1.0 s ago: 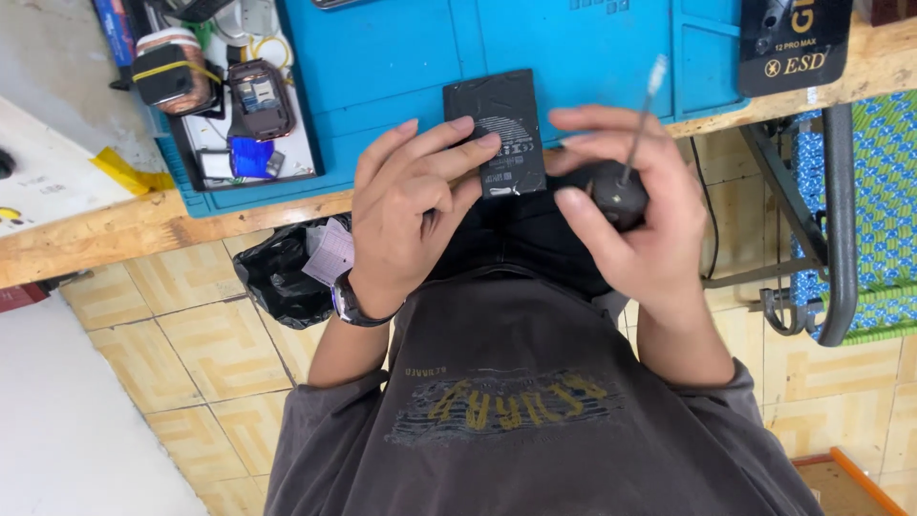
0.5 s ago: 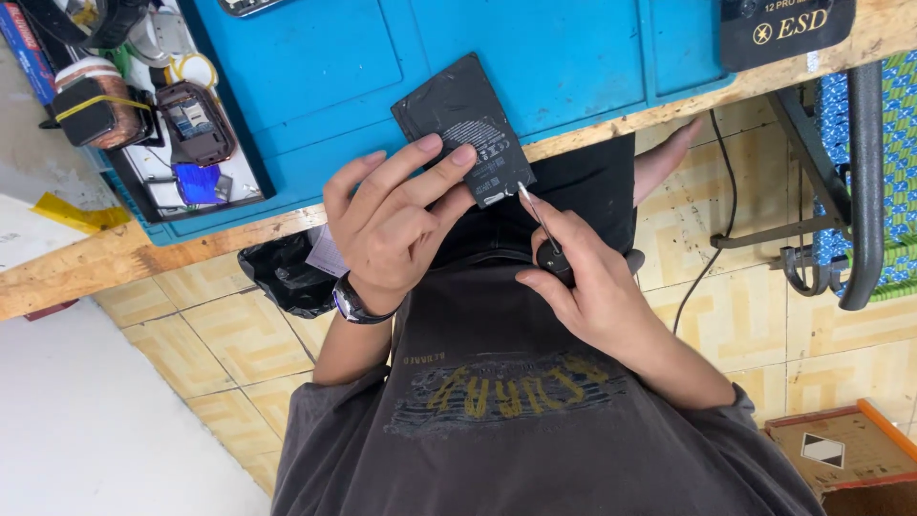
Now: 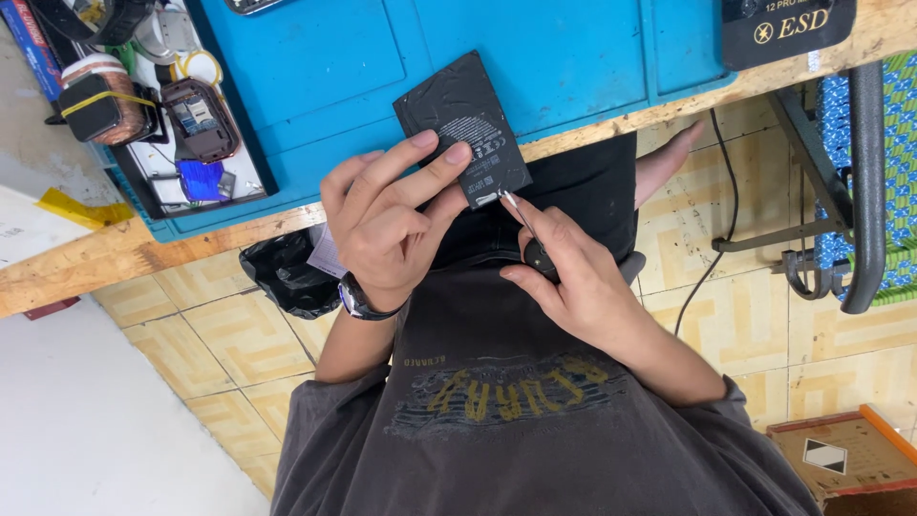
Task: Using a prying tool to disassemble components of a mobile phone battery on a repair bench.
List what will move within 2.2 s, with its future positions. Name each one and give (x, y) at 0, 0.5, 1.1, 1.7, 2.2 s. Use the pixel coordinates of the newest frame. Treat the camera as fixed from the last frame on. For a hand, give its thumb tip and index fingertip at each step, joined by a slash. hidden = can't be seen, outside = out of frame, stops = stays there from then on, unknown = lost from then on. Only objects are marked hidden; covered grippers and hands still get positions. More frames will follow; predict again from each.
black phone battery: (463, 130) (466, 124) (466, 117) (459, 109) (407, 112)
black-handled prying tool with thin metal shaft: (539, 252) (560, 279) (573, 279) (569, 275) (515, 267)
left hand: (467, 183)/(417, 238) (477, 181)/(430, 228) (507, 191)/(442, 217) (498, 182)/(438, 210) (414, 183)/(379, 189)
right hand: (506, 271)/(511, 197) (535, 293)/(530, 205) (540, 296)/(524, 193) (535, 293)/(507, 196) (485, 283)/(446, 204)

